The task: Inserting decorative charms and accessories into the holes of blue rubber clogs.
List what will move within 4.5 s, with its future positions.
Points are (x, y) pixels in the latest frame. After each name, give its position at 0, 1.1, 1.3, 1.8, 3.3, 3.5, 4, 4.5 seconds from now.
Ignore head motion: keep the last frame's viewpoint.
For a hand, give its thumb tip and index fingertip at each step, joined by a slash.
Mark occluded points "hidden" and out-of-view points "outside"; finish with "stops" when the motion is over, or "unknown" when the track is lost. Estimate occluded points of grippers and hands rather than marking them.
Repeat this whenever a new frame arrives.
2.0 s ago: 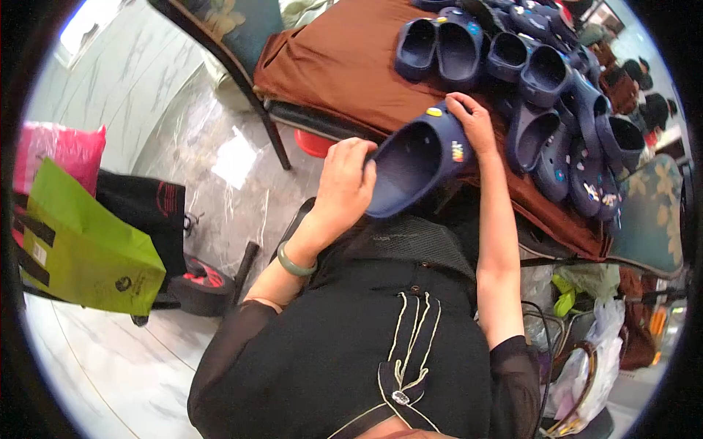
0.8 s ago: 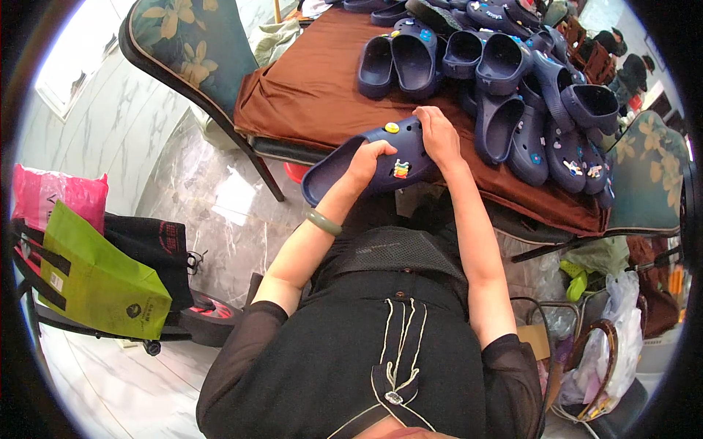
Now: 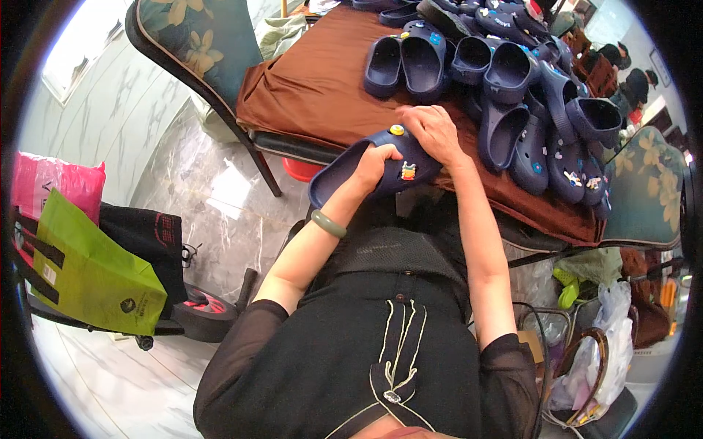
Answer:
navy blue rubber clog: (376, 167) (366, 138) (362, 139) (361, 143) (364, 137) stops
rainbow charm: (409, 171) (384, 141) (379, 141) (380, 141) (442, 127) (439, 122) (390, 125) (392, 129)
round yellow charm: (397, 130) hidden hidden hidden hidden hidden (448, 147) (448, 147)
left hand: (396, 151)/(403, 151) (359, 130)/(370, 130) (356, 133)/(362, 131) (358, 133)/(359, 126) (368, 120)/(373, 112) (348, 109)/(377, 109) (374, 131)/(376, 117) (376, 126)/(384, 126)
right hand: (409, 118)/(405, 114) (417, 122)/(416, 133) (367, 137)/(392, 150) (376, 138)/(387, 145) (443, 129)/(446, 129) (439, 124)/(440, 122) (396, 132)/(395, 123) (395, 137)/(399, 132)

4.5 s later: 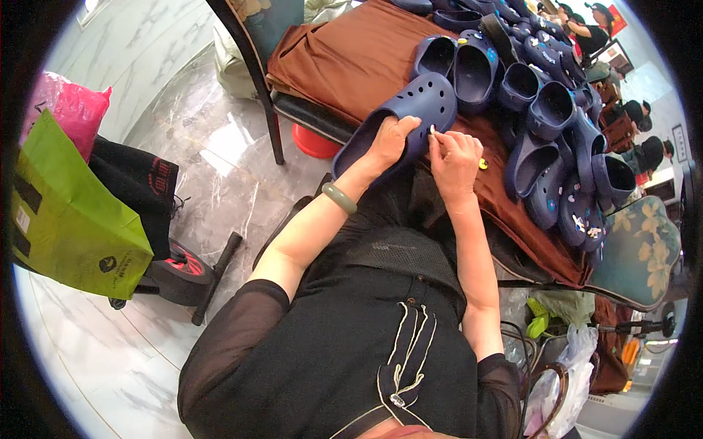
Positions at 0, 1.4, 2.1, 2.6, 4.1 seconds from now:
navy blue rubber clog: (398, 128) (395, 130) (399, 128) (405, 140) (406, 142)
rainbow charm: (432, 130) (435, 91) (441, 94) (457, 121) (453, 116)
round yellow charm: (483, 164) hidden hidden (482, 159) (434, 156)
left hand: (416, 122)/(422, 124) (416, 122)/(420, 123) (414, 122)/(419, 124) (421, 142)/(425, 140) (419, 139)/(423, 148)
right hand: (433, 138)/(438, 135) (444, 104)/(443, 102) (474, 157)/(480, 150) (477, 157)/(480, 146) (433, 158)/(435, 147)

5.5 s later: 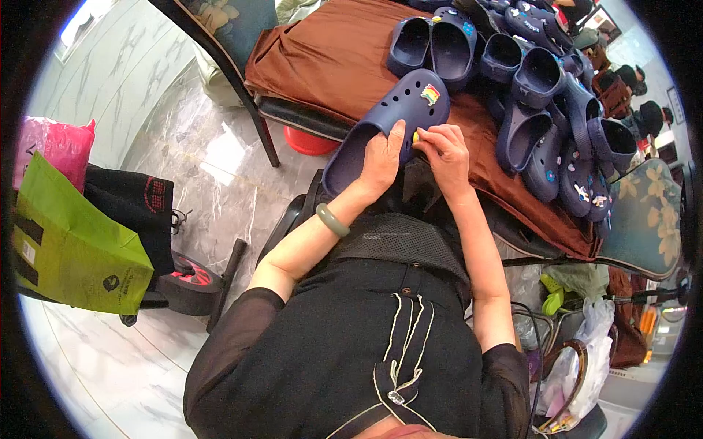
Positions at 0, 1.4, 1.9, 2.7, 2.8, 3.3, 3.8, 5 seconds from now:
navy blue rubber clog: (387, 130) (385, 130) (386, 131) (382, 111) (374, 106) (389, 130) (377, 132) (375, 138)
rainbow charm: (431, 94) (430, 94) (430, 95) (422, 79) (413, 75) (445, 119) (435, 121) (435, 124)
round yellow charm: (416, 137) (418, 137) (416, 136) (399, 118) (389, 112) (411, 146) stops
small round pale charm: (439, 117) (439, 117) (439, 117) (439, 117) (439, 117) (442, 106) (445, 91) (401, 104)
left hand: (400, 123)/(408, 130) (407, 126)/(410, 124) (408, 130)/(407, 122) (388, 117)/(387, 109) (376, 112)/(375, 105) (402, 141)/(399, 127) (404, 145)/(403, 128) (405, 141)/(405, 133)
right hand: (417, 143)/(422, 131) (420, 146)/(423, 137) (419, 139)/(423, 134) (466, 115)/(471, 106) (462, 116)/(466, 107) (458, 111)/(459, 104) (448, 98)/(451, 91) (407, 108)/(406, 106)

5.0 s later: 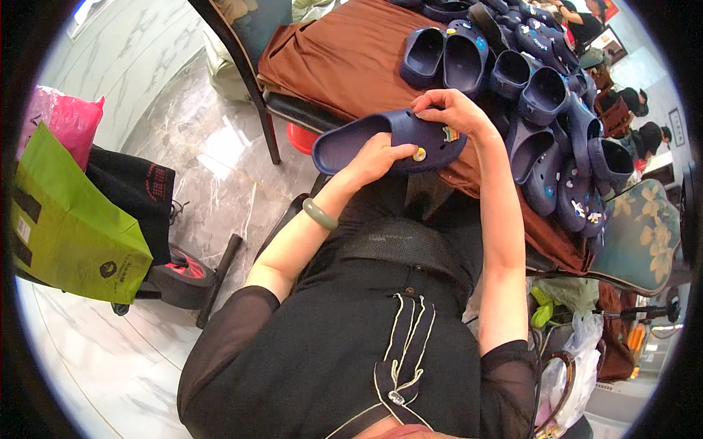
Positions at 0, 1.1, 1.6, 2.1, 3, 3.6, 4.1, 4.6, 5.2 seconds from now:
navy blue rubber clog: (390, 143) (386, 142) (393, 133) (280, 46) (297, 50) stops
rainbow charm: (450, 134) (450, 137) (447, 116) (387, 64) (306, 13) stops
round yellow charm: (420, 154) (421, 153) (414, 140) (305, 18) (312, 22) stops
small round pale charm: (415, 112) (421, 113) (411, 101) (287, 9) hidden hidden hidden hidden hidden
left hand: (414, 148)/(415, 140) (418, 148)/(418, 139) (402, 130)/(406, 117) (313, 44)/(309, 45) (586, 387)/(561, 379) outside (628, 376)/(603, 382) (557, 415)/(518, 432) (545, 306)/(464, 392)
right hand: (418, 116)/(417, 114) (424, 114)/(422, 110) (462, 116)/(464, 107) (451, 143)/(454, 139) (451, 141)/(453, 138) (449, 143)/(451, 140) (455, 146)/(457, 142) (514, 163)/(516, 157) (610, 167)/(598, 174)

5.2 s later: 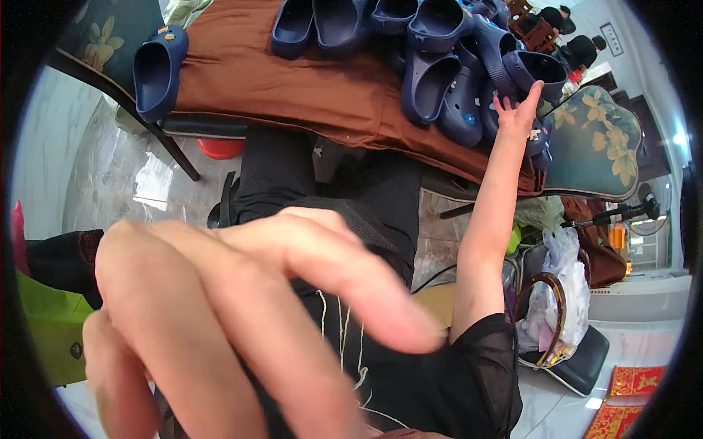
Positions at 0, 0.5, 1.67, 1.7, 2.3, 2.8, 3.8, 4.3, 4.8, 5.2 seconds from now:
navy blue rubber clog: (536, 75) (530, 74) (331, 105) (329, 108) (308, 107) (289, 100) (289, 118) (286, 122) (291, 119) (293, 119)
white long-eared cartoon charm: hidden hidden (317, 28) (315, 30) (309, 34) (349, 67) (358, 56) hidden hidden hidden
pink-purple cartoon charm: hidden hidden (304, 66) (303, 68) (283, 76) (289, 74) (291, 92) (295, 91) (285, 89) (286, 82)
small lavender bear charm: hidden hidden (350, 45) (350, 48) (331, 57) (328, 103) (336, 108) (336, 116) stops
left hand: (141, 434)/outside (183, 392)/(300, 433) (95, 392)/(123, 428) (92, 389)/(120, 425) (326, 80)/(336, 91) (293, 87)/(304, 82) (302, 110)/(315, 97) (302, 120)/(303, 104) (301, 113)/(297, 94) (302, 112)/(300, 97)
right hand: (537, 79)/(525, 90) (529, 85)/(529, 83) (358, 149)/(349, 128) (358, 150)/(348, 129) (318, 156)/(329, 132) (359, 96)/(375, 72) (359, 54)/(354, 57) (325, 71)/(322, 56) (281, 85)/(281, 86) (284, 64)/(285, 73)

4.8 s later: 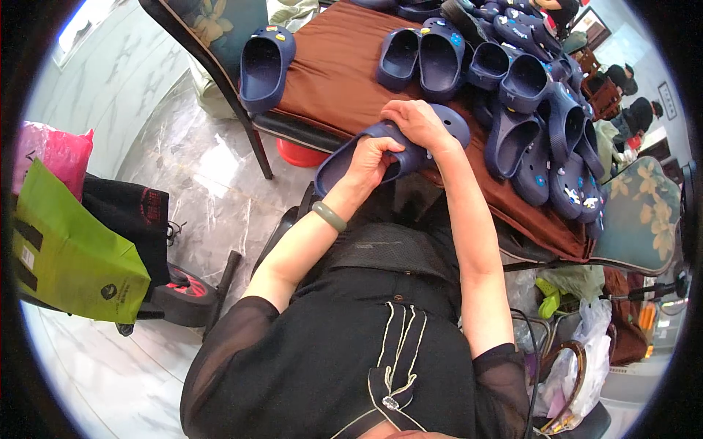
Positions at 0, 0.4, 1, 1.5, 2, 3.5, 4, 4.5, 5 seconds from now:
navy blue rubber clog: (392, 148) (394, 148) (399, 140) (397, 146) (376, 131) (390, 129) (388, 130) (389, 128) (384, 132)
white long-eared cartoon charm: hidden hidden hidden hidden (438, 127) (446, 125) (455, 120) (466, 115) (425, 86)
small lavender bear charm: (431, 154) (432, 153) (441, 139) (438, 131) (472, 129) hidden hidden hidden hidden
left hand: (398, 144)/(398, 126) (400, 144)/(400, 129) (406, 130)/(409, 128) (404, 137)/(413, 135) (374, 118)/(385, 112) (397, 113)/(405, 115) (393, 105)/(405, 111) stops
right hand: (385, 113)/(383, 114) (389, 95)/(388, 103) (427, 128)/(443, 156) (431, 129)/(432, 148) (468, 126)/(470, 130) (449, 131)/(451, 124) (457, 127)/(460, 121) (464, 123)/(466, 116) (433, 94)/(435, 83)

